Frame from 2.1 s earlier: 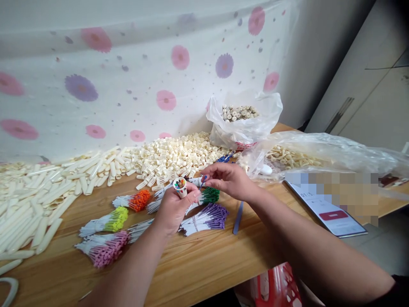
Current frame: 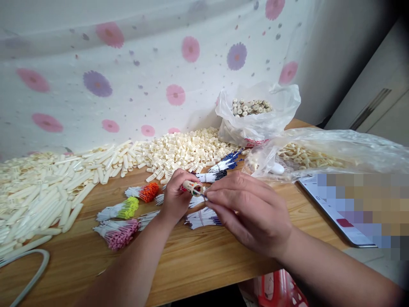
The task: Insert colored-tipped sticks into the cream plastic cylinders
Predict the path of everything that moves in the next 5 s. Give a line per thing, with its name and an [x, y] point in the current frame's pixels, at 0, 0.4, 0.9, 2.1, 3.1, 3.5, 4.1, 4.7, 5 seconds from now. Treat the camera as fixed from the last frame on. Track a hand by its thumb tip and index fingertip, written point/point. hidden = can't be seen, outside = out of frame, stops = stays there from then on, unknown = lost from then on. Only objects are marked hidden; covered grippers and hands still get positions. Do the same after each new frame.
cream slotted plastic cylinder: [193, 188] [195, 187] [198, 184] [194, 177] [190, 187] [196, 193] [201, 194] [214, 204] [214, 204]
blue-tipped white stick: [202, 195] [204, 193] [206, 186] hidden hidden hidden hidden hidden hidden
metal tweezers: [245, 217] [245, 217] [245, 217] [245, 217] [245, 217] [275, 212] [378, 196] [279, 217] [275, 216]
left hand: [200, 184]/[200, 187] [200, 184]/[198, 183] [194, 189]/[201, 179] [196, 181]/[191, 174] [185, 187]/[202, 201] [192, 193]/[206, 208] [196, 196]/[209, 210] [210, 202]/[218, 213] [212, 204]/[214, 212]
right hand: [213, 205]/[204, 207] [213, 199]/[208, 201] [213, 185]/[212, 190] [212, 179]/[203, 180] [257, 204]/[251, 209] [249, 212]/[252, 217] [297, 202]/[310, 208] [250, 219]/[255, 230] [247, 220]/[251, 229]

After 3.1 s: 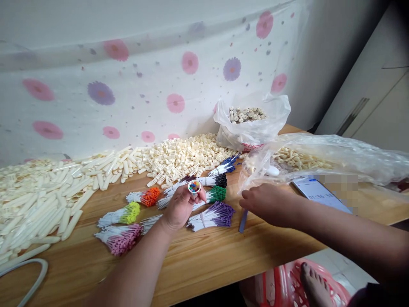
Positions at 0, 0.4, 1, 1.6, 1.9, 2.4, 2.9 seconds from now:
cream slotted plastic cylinder: [194, 188] [199, 195] [203, 195] [216, 204] [216, 205] [215, 199] [214, 203]
metal tweezers: [243, 219] [263, 213] [345, 187] [275, 211] [272, 211] [271, 209] [268, 216]
left hand: [189, 189]/[204, 203] [196, 194]/[209, 209] [200, 196]/[211, 211] [212, 202]/[220, 214] [215, 204]/[216, 213] [212, 200]/[216, 204] [213, 204]/[217, 209]
right hand: [255, 205]/[250, 210] [248, 213]/[252, 218] [288, 197]/[299, 201] [250, 212]/[254, 221] [247, 213]/[251, 221] [247, 212]/[248, 219] [245, 214]/[246, 223]

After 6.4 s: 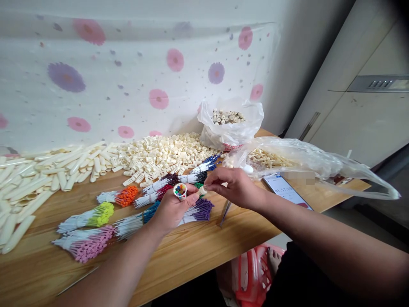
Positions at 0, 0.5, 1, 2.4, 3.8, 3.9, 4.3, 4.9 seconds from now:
cream slotted plastic cylinder: [180, 192] [205, 211] [211, 212] [195, 210] [197, 198] [199, 198] [204, 194] [198, 194]
cream plastic end plug: [202, 191] [209, 198] hidden [208, 199] [206, 196] [208, 194] [215, 184] [211, 190]
left hand: [198, 194]/[199, 197] [201, 205]/[201, 209] [207, 210]/[206, 212] [206, 203]/[202, 209] [195, 199]/[194, 204] [198, 199]/[195, 204] [203, 199]/[203, 210] [199, 197]/[194, 196]
right hand: [207, 187]/[206, 188] [210, 190]/[218, 200] [217, 200]/[222, 204] [214, 198]/[216, 202] [212, 195]/[215, 202] [214, 192]/[218, 199] [219, 181]/[219, 186] [215, 188]/[223, 194]

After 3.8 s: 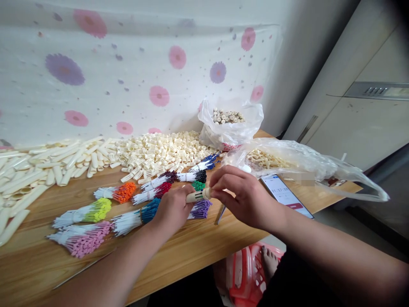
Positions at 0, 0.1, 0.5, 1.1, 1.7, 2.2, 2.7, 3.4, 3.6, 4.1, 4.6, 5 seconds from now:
cream slotted plastic cylinder: [196, 196] [198, 196] [204, 192] [197, 192] [198, 192] [199, 194] [198, 199] [198, 203] [198, 198] [196, 195] [197, 191] [198, 194]
cream plastic end plug: [206, 194] [208, 192] [215, 182] [211, 188] [213, 191] [214, 195] [216, 204] [212, 209] [209, 202] [209, 194] [208, 190] [208, 193]
left hand: [194, 197]/[193, 202] [197, 197]/[194, 201] [203, 197]/[202, 207] [198, 195]/[193, 194] [200, 196]/[199, 187] [199, 198]/[201, 190] [196, 202]/[203, 193] [199, 206]/[204, 196] [200, 204]/[204, 195] [202, 198]/[198, 194] [199, 195]/[200, 185] [200, 198]/[199, 191]
right hand: [213, 193]/[215, 200] [214, 189]/[219, 196] [220, 180]/[220, 184] [215, 186]/[223, 192] [219, 190]/[220, 194] [223, 200]/[220, 200] [222, 207]/[221, 215] [222, 212]/[217, 219] [219, 205]/[216, 210] [216, 194]/[219, 200] [217, 193]/[212, 195] [212, 193]/[214, 199]

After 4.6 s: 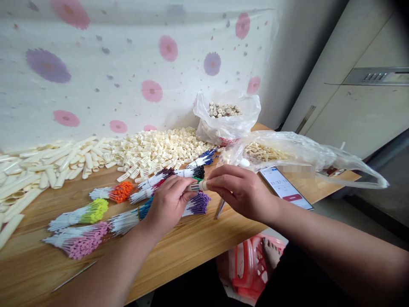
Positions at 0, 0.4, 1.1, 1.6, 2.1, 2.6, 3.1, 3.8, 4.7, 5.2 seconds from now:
cream slotted plastic cylinder: [194, 187] [194, 190] [196, 185] [201, 184] [200, 187] [197, 187] [195, 191] [226, 92] hidden hidden
cream plastic end plug: [204, 185] [204, 189] [211, 173] [211, 173] [210, 172] [206, 171] [202, 170] [237, 85] hidden hidden
left hand: [196, 191]/[196, 181] [197, 194]/[196, 186] [196, 192]/[198, 175] [199, 192]/[203, 180] [204, 192]/[203, 191] [201, 190]/[201, 191] [199, 190]/[201, 192] [176, 171]/[175, 171] [181, 181]/[178, 176] unknown
right hand: [213, 188]/[208, 190] [209, 188]/[211, 194] [214, 174]/[206, 168] [210, 181]/[207, 169] [209, 182]/[210, 172] [202, 180]/[203, 167] [208, 180]/[201, 159] [240, 84]/[238, 89] [248, 152]/[247, 149] [247, 150]/[246, 147]

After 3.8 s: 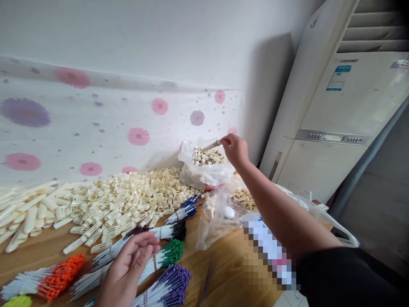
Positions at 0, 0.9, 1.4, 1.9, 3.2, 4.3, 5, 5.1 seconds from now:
cream plastic end plug: hidden hidden hidden hidden [173, 286] [186, 290] [186, 293] [187, 293]
left hand: [151, 243]/[151, 236] [155, 264]/[153, 251] unknown
right hand: [221, 143]/[220, 144] [234, 202]/[232, 197] [232, 200]/[231, 195] [233, 204]/[232, 198] [179, 284]/[171, 280] [189, 283]/[199, 287] [189, 285]/[199, 293] [189, 289]/[197, 295]

